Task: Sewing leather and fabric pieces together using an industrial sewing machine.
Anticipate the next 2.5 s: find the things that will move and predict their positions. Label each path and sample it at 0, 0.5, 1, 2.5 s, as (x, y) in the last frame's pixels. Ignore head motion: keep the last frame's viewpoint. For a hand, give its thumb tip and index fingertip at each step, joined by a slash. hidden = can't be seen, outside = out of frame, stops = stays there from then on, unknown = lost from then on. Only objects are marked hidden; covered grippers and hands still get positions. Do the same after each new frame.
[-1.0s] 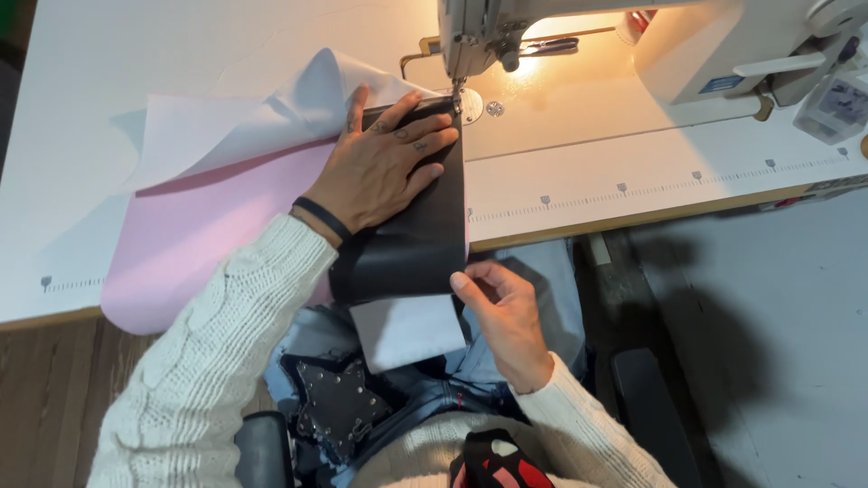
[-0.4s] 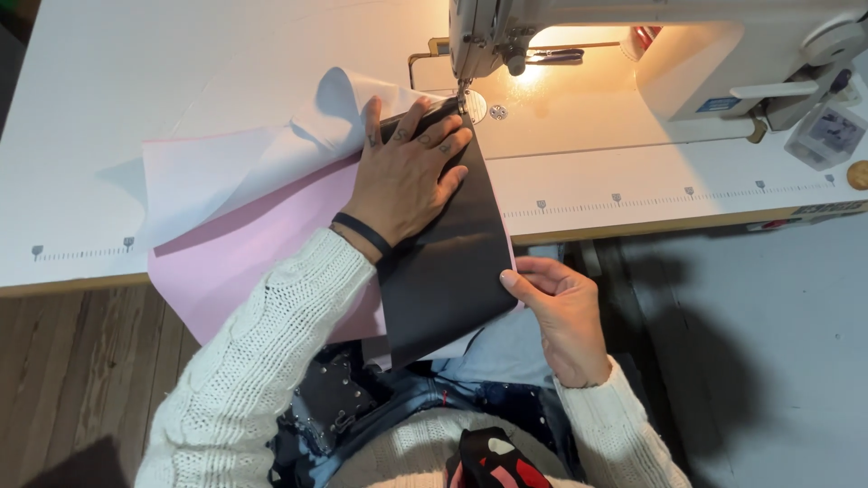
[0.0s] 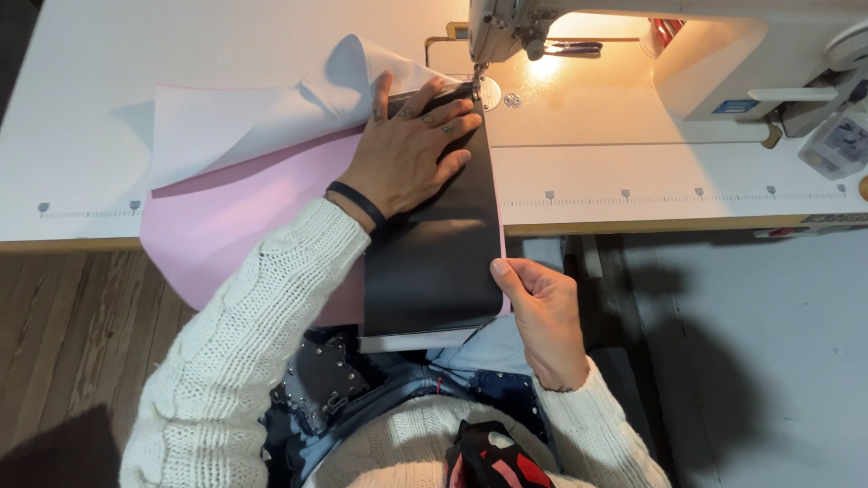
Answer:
layered black leather and pink-white fabric pieces: (388, 241) (390, 240) (393, 240) (391, 212)
left hand: (467, 155)/(472, 120) (467, 153)/(470, 119) (466, 145)/(466, 111) (460, 115)/(462, 85)

